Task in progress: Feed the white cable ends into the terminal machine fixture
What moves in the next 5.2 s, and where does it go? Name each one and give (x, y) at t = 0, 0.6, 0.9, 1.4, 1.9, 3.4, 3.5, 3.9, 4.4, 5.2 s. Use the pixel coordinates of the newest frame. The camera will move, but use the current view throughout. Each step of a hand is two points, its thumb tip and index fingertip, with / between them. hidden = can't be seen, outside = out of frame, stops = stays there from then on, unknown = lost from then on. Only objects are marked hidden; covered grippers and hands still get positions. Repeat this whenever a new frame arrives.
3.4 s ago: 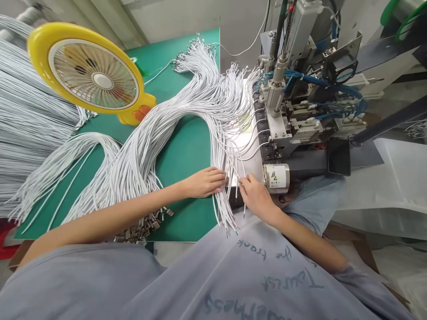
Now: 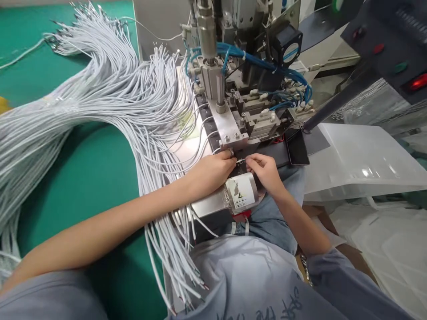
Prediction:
white cable: (240, 161) (240, 163) (240, 162) (239, 162) (238, 163) (217, 158) stops
left hand: (235, 166)/(233, 170) (226, 173)/(237, 165) (226, 173)/(236, 166) (228, 172)/(237, 166) (225, 174)/(236, 166) (250, 266)/(258, 262) (218, 247)/(230, 239) (171, 238)/(183, 223) (173, 258)/(179, 244) outside/(242, 308)
right hand: (247, 161)/(245, 165) (244, 158)/(244, 166) (243, 158)/(244, 165) (250, 165)/(241, 161) (241, 157)/(246, 167) (206, 232)/(199, 234) unknown

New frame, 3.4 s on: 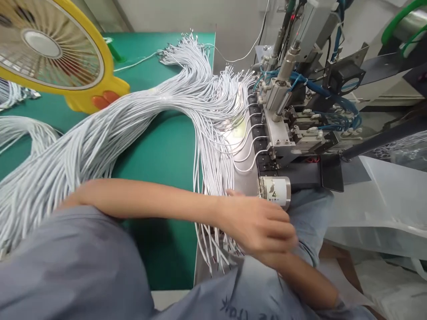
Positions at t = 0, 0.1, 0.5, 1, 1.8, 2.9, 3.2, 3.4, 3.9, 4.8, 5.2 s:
left hand: (279, 247)/(283, 252) (252, 223)/(259, 223) (209, 206)/(217, 200) (209, 222)/(212, 215) outside/(259, 287) (278, 163)/(281, 166) (274, 162)/(279, 167) (275, 162)/(278, 167) (273, 164)/(270, 169) (275, 160)/(269, 166) (273, 165)/(271, 169)

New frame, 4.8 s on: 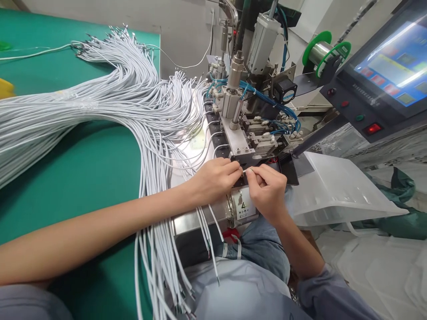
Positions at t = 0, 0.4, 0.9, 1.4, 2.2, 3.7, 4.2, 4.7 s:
white cable: (244, 171) (243, 175) (241, 174) (243, 174) (226, 161) hidden hidden hidden
left hand: (239, 172)/(235, 179) (239, 177)/(238, 181) (231, 177)/(233, 178) (229, 180)/(241, 174) (213, 170)/(215, 175) (247, 177)/(241, 184) (242, 175)/(233, 183) (230, 175)/(233, 178)
right hand: (249, 171)/(247, 182) (249, 169)/(246, 180) (247, 170)/(246, 176) (245, 170)/(248, 178) (254, 198)/(251, 200) (250, 179)/(245, 178) (249, 176)/(245, 184) (253, 170)/(248, 175)

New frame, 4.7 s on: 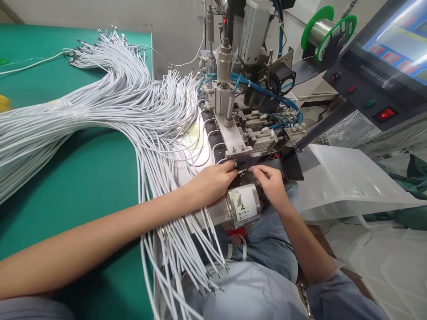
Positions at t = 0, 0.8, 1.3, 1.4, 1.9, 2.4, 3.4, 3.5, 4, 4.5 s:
white cable: hidden hidden hidden hidden (228, 221) (253, 184) (250, 176) (248, 179) (246, 178) (241, 172)
left hand: (228, 175)/(232, 177) (229, 179)/(237, 176) (216, 183)/(217, 188) (215, 180)/(216, 186) (234, 193)/(232, 195) (247, 185)/(251, 184) (244, 178)/(244, 184) (246, 180)/(246, 187) (242, 179)/(239, 184) (230, 174)/(228, 180)
right hand: (252, 169)/(247, 173) (245, 168)/(247, 177) (246, 169)/(250, 178) (253, 172)/(255, 183) (232, 225)/(231, 224) (255, 184)/(257, 181) (254, 177)/(248, 180) (253, 178)/(247, 181) (251, 176)/(249, 187) (248, 169)/(246, 173)

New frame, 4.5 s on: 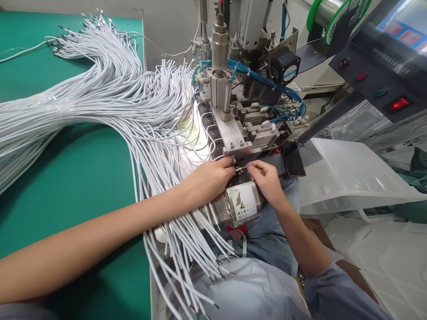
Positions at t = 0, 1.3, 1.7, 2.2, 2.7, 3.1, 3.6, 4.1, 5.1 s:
white cable: hidden hidden hidden (232, 185) (245, 172) (242, 172) stops
left hand: (229, 171)/(226, 178) (210, 180)/(215, 185) (206, 186)/(210, 195) (215, 182)/(221, 188) (240, 172)/(245, 175) (237, 172)/(242, 178) (232, 170)/(233, 175) (235, 171)/(233, 175) (224, 179)/(232, 175)
right hand: (248, 166)/(246, 170) (254, 166)/(256, 175) (266, 197)/(260, 201) (272, 182)/(266, 186) (248, 177)/(245, 176) (246, 174)/(242, 177) (245, 172)/(245, 182) (252, 165)/(246, 169) (243, 165)/(247, 175)

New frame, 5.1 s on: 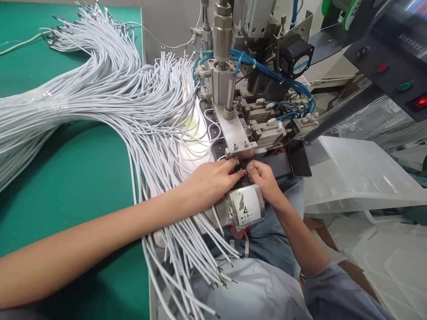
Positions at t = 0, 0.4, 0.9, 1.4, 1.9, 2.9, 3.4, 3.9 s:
white cable: (244, 172) (237, 175) hidden hidden hidden hidden hidden hidden
white cable: hidden hidden (223, 229) (254, 181) (251, 178) (247, 173) (248, 175) (246, 170)
left hand: (227, 180)/(235, 176) (209, 181)/(214, 186) (206, 212)/(212, 217) (245, 183)/(242, 184) (246, 180)/(253, 184) (240, 174)/(240, 178) (244, 177)/(250, 182) (233, 174)/(234, 175)
right hand: (246, 165)/(250, 176) (263, 166)/(263, 179) (226, 234)/(226, 223) (273, 190)/(272, 182) (255, 182)/(252, 179) (251, 173)/(252, 186) (251, 173)/(250, 182) (255, 167)/(249, 173)

